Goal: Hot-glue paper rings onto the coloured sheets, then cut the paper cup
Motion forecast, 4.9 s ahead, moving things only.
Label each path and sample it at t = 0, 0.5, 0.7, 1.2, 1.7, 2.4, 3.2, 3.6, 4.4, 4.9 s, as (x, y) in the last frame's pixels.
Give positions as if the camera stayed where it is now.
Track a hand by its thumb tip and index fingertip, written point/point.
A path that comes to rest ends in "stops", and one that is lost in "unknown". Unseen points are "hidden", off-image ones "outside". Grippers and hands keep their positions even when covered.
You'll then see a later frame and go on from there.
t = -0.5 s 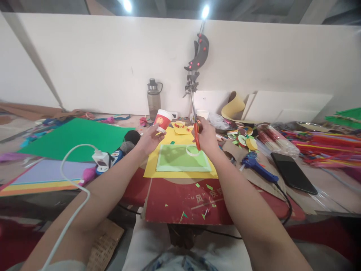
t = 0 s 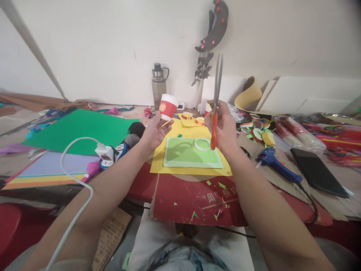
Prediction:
red and white paper cup: (168, 108) (168, 105) (163, 102) (164, 100) (166, 102) (166, 102) (166, 104) (161, 105) stops
red-handled scissors: (201, 117) (197, 124) (195, 127) (190, 135) stops
left hand: (160, 108)/(165, 114) (161, 108)/(163, 113) (157, 106)/(159, 111) (160, 106)/(155, 109) (162, 109)/(156, 111) (164, 109)/(158, 109) (163, 109)/(158, 110) (152, 105)/(154, 112) (155, 104)/(154, 109) (161, 105)/(153, 108)

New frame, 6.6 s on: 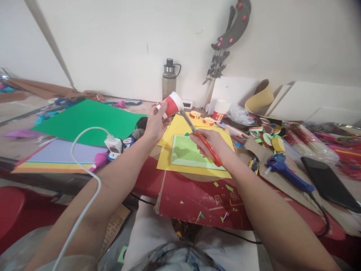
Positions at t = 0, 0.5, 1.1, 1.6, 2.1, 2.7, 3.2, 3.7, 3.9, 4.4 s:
left hand: (169, 98)/(162, 108) (170, 100)/(163, 104) (172, 101)/(165, 103) (172, 102)/(166, 101) (171, 101)/(166, 101) (172, 101)/(166, 104) (168, 97)/(164, 107) (160, 95)/(163, 105) (163, 96)/(165, 106) (169, 100)/(168, 107)
right hand: (190, 136)/(192, 143) (189, 137)/(192, 144) (189, 137)/(192, 144) (189, 137)/(192, 143) (192, 142)/(197, 144) (194, 139)/(192, 142) (191, 142)/(190, 140) (182, 136)/(191, 140) stops

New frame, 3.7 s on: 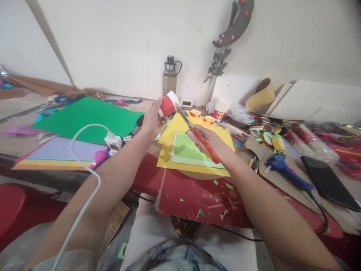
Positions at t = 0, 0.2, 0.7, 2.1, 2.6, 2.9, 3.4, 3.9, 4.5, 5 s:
red and white paper cup: (169, 104) (171, 104) (173, 107) (173, 109) (175, 110) stops
left hand: (160, 93)/(163, 103) (164, 94)/(165, 104) (169, 98)/(169, 105) (173, 98)/(171, 106) (176, 100)/(171, 108) (175, 99)/(171, 107) (175, 99)/(171, 107) (180, 102)/(172, 108) stops

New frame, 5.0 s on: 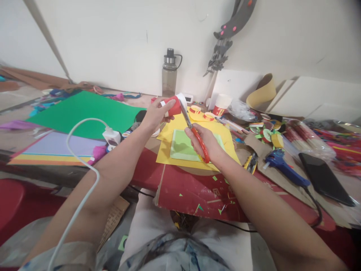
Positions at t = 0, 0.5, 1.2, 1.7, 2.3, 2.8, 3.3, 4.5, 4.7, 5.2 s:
left hand: (179, 98)/(172, 101) (180, 99)/(173, 103) (175, 92)/(174, 104) (175, 95)/(173, 101) (181, 98)/(174, 103) (180, 99)/(173, 104) (180, 99)/(173, 102) (178, 99)/(173, 102) (179, 101)/(173, 101) (181, 102)/(175, 102)

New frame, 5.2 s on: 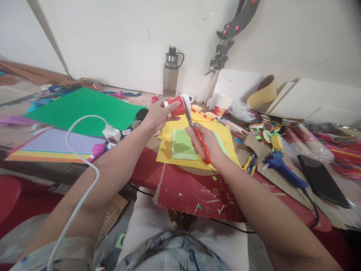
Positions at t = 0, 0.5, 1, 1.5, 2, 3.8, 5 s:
left hand: (183, 101)/(176, 101) (178, 93)/(177, 98) (180, 95)/(176, 97) (179, 96)/(176, 98) (179, 97)/(174, 95) (176, 96)/(173, 101) (184, 100)/(178, 99)

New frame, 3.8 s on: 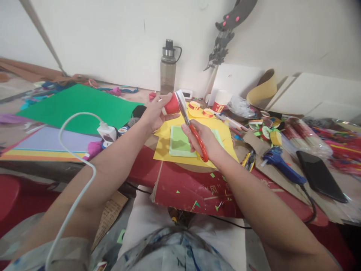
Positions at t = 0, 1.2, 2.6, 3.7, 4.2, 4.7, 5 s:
left hand: (173, 92)/(170, 97) (181, 96)/(175, 95) (182, 96)/(174, 101) (175, 90)/(174, 101) (180, 95)/(175, 101) (178, 94)/(172, 98) (180, 96)/(174, 99)

